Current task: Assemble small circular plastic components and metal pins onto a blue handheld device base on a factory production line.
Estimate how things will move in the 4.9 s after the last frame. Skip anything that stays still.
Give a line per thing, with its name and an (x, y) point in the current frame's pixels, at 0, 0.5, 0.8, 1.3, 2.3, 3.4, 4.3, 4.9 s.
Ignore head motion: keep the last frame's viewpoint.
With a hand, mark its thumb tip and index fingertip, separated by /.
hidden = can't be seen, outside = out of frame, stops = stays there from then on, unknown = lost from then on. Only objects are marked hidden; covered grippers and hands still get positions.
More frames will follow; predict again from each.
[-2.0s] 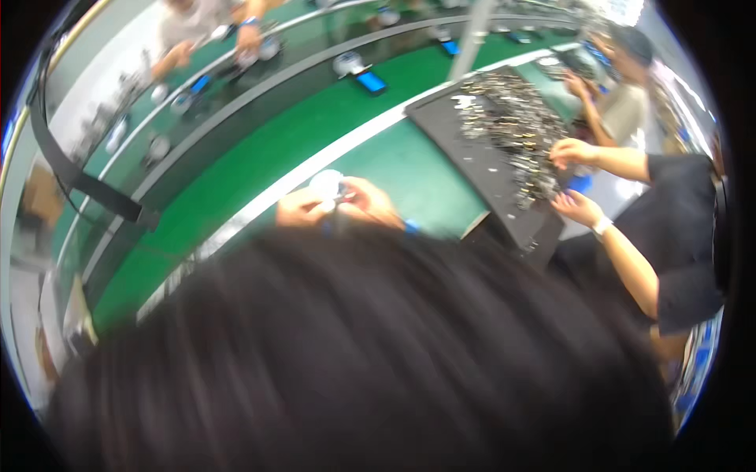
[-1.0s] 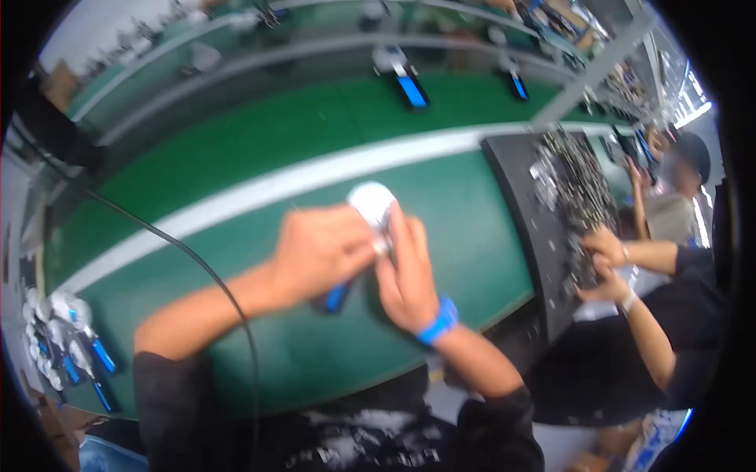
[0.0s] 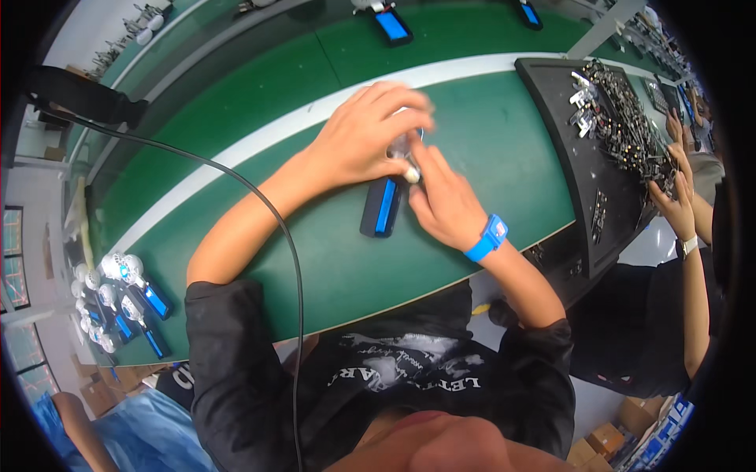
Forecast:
white fan with blue battery handle: (391, 175) (187, 61) (163, 47) hidden hidden hidden hidden hidden
white fan with blue battery handle: (385, 18) (385, 18) (385, 18) (361, 41) (359, 124) (362, 127) (187, 29) hidden
white fan with blue battery handle: (528, 12) (528, 12) (528, 12) (528, 12) (528, 12) (528, 12) (528, 12) (406, 97)
black circuit board: hidden hidden hidden (582, 121) (402, 116) (394, 129) hidden hidden
black circuit board: hidden hidden hidden hidden hidden hidden (593, 131) (549, 136)
left hand: (426, 150)/(424, 130) (193, 64)/(186, 66) (235, 40)/(234, 43) (370, 49)/(361, 35) (381, 112)/(385, 103) (378, 120)/(376, 109) (325, 8)/(317, 16) (401, 83)/(399, 71)
right hand: (420, 183)/(412, 127) (605, 168)/(594, 129) (597, 152)/(582, 110) (588, 139)/(578, 112) (405, 122)/(392, 80) (412, 144)/(387, 109) (594, 146)/(588, 123) (558, 123)/(551, 112)

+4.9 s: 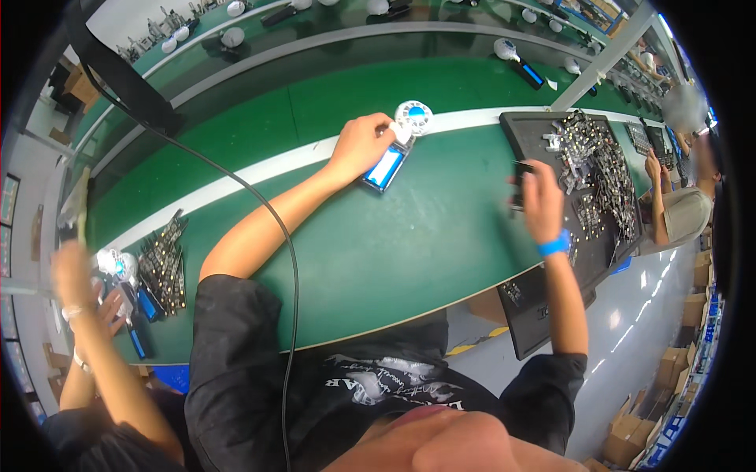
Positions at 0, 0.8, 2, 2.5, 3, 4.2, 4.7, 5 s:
white fan with blue battery handle: (396, 147) (378, 153) (371, 172) (390, 179) (390, 182) (345, 150) (311, 32) (311, 32)
white fan with blue battery handle: (520, 64) (520, 64) (520, 64) (520, 64) (520, 64) (520, 64) (520, 64) (355, 74)
black circuit board: (520, 186) (431, 156) (410, 176) (409, 191) (409, 192) (373, 147) hidden hidden
left hand: (392, 136)/(392, 125) (387, 153)/(391, 144) (385, 164)/(388, 158) (387, 171)/(386, 165) (387, 176)/(388, 169) (346, 136)/(340, 128) (304, 49)/(300, 55) (360, 91)/(353, 77)
right hand: (528, 175)/(523, 165) (433, 147)/(442, 128) (412, 189)/(407, 156) (413, 199)/(407, 164) (414, 206)/(404, 166) (453, 322)/(445, 314) (511, 313)/(506, 314) (655, 255)/(651, 256)

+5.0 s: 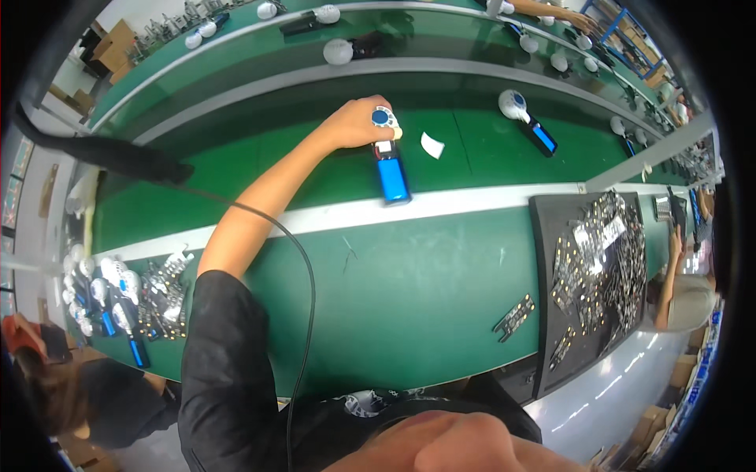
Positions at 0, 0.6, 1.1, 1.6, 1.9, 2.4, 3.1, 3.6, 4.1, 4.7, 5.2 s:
white fan with blue battery handle: (389, 153) (418, 268) (387, 261) (403, 274) (404, 278) (398, 290) (376, 210) (287, 37) hidden hidden hidden
white fan with blue battery handle: (528, 122) (528, 122) (528, 122) (528, 122) (528, 122) (528, 122) (528, 122) (372, 106) (418, 230) (430, 240) (427, 246)
black circuit board: (514, 317) (517, 316) (447, 240) (436, 249) (438, 263) (431, 268) (400, 202) hidden hidden hidden hidden
black circuit board: hidden hidden hidden hidden hidden hidden hidden (567, 280) (529, 289) (485, 260) (465, 267)
left hand: (394, 136)/(390, 115) (388, 202)/(378, 188) (401, 211)/(403, 201) (417, 237)/(426, 229) (421, 250)/(427, 241) (416, 258)/(414, 255) (356, 177)/(354, 160) (370, 82)/(356, 74) (435, 220)/(436, 187) (423, 233)/(432, 220) (422, 238)/(434, 224)
right hand: (650, 341)/(646, 341) (520, 343)/(509, 320) (453, 247)/(457, 203) (440, 252)/(447, 208) (440, 269)/(445, 228) (437, 279)/(434, 241) (535, 302)/(532, 264) (569, 306)/(572, 279) (544, 295)/(545, 282) (482, 281)/(496, 259) (466, 278)/(467, 242)

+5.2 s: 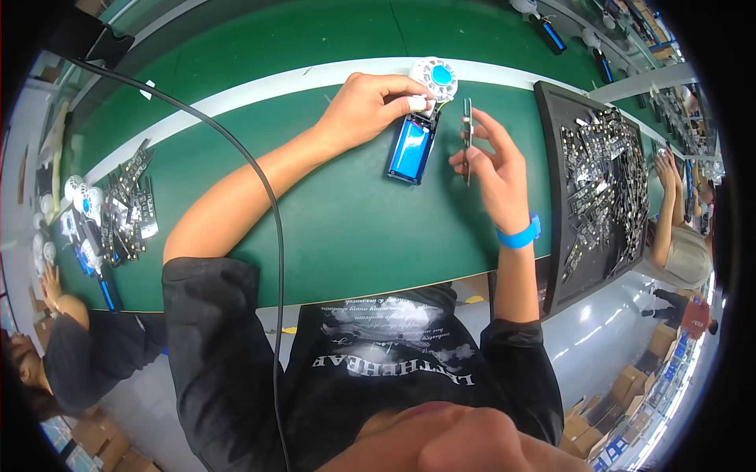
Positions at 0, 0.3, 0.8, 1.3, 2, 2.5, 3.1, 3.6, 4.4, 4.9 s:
white fan with blue battery handle: (421, 122) (414, 140) (406, 141) (426, 158) outside outside hidden hidden hidden hidden
white fan with blue battery handle: (541, 26) (541, 26) (541, 26) (541, 26) (541, 26) (481, 7) (457, 140) (427, 132) (419, 145) (428, 159)
black circuit board: (468, 142) (448, 136) (442, 137) (426, 166) hidden hidden hidden hidden hidden hidden
black circuit board: hidden hidden hidden hidden (573, 165) (569, 209) (471, 130) (468, 145) (447, 165) (439, 181)
left hand: (415, 107)/(427, 93) (420, 123)/(425, 113) (410, 128)/(413, 121) (418, 113)/(435, 91) outside (443, 7)/outside (411, 151)/(435, 115) (413, 131)/(426, 121) (425, 152)/(429, 142) (420, 158)/(421, 145)
right hand: (470, 153)/(467, 114) (450, 152)/(451, 110) (444, 159)/(440, 120) (447, 184)/(440, 142) (585, 181)/(570, 152) (566, 222)/(580, 191) (473, 136)/(476, 102) (465, 149)/(471, 109) (445, 174)/(448, 123) (439, 191)/(427, 140)

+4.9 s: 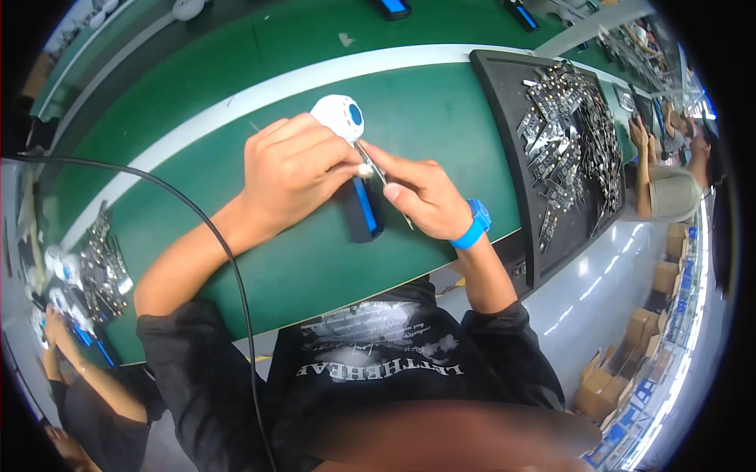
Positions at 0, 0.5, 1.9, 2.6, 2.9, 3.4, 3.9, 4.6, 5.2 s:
white fan with blue battery handle: (352, 169) outside hidden hidden hidden hidden hidden hidden hidden
white fan with blue battery handle: (393, 6) (393, 6) (352, 137) (333, 142) (338, 147) (333, 162) (334, 160) (340, 168) outside
black circuit board: hidden hidden (475, 164) (382, 129) (392, 131) (374, 150) (377, 144) (362, 179) hidden
left hand: (359, 164)/(356, 151) outside (346, 121)/(342, 99) (339, 132)/(349, 120) (344, 137)/(352, 124) (345, 145)/(351, 134) (347, 144)/(352, 133) (341, 123)/(348, 102) outside
right hand: (386, 193)/(365, 143) (523, 210)/(531, 162) (471, 177)/(476, 126) (375, 144)/(382, 89) (387, 143)/(389, 90) (377, 160)/(363, 112) (383, 160)/(364, 115) (415, 155)/(387, 118) (545, 111)/(551, 90)

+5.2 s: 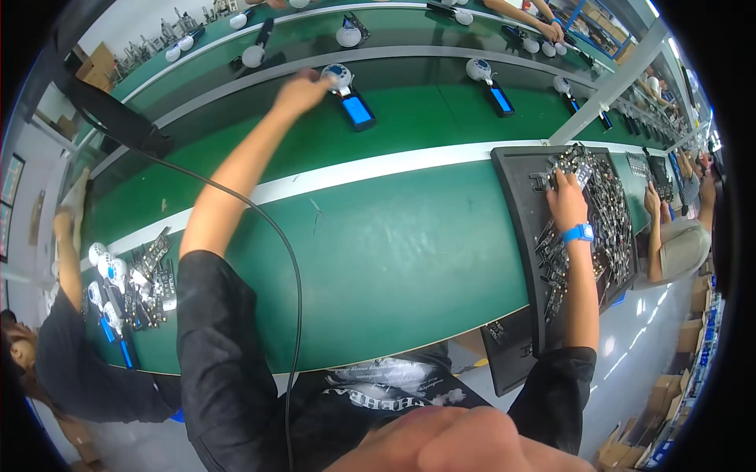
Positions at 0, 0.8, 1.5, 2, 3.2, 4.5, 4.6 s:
white fan with blue battery handle: (348, 97) (381, 224) (384, 239) (377, 242) (250, 63) hidden hidden
white fan with blue battery handle: (489, 87) (489, 87) (489, 87) (489, 87) (489, 87) (388, 242) (388, 243)
black circuit board: (553, 181) (457, 247) (421, 230) (403, 228) hidden hidden hidden
black circuit board: hidden hidden hidden hidden (550, 246) (418, 226) (419, 227)
left hand: (326, 79)/(306, 74) (366, 217)/(363, 203) (386, 225)/(390, 215) (387, 233)/(388, 226) (231, 69)/(239, 83) (397, 232)/(403, 222) (397, 232)/(402, 222)
right hand: (551, 193)/(556, 171) (462, 257)/(470, 256) (420, 243)/(415, 209) (417, 255)/(404, 215) (563, 258)/(549, 236) (419, 240)/(416, 208) (417, 243)/(414, 210)

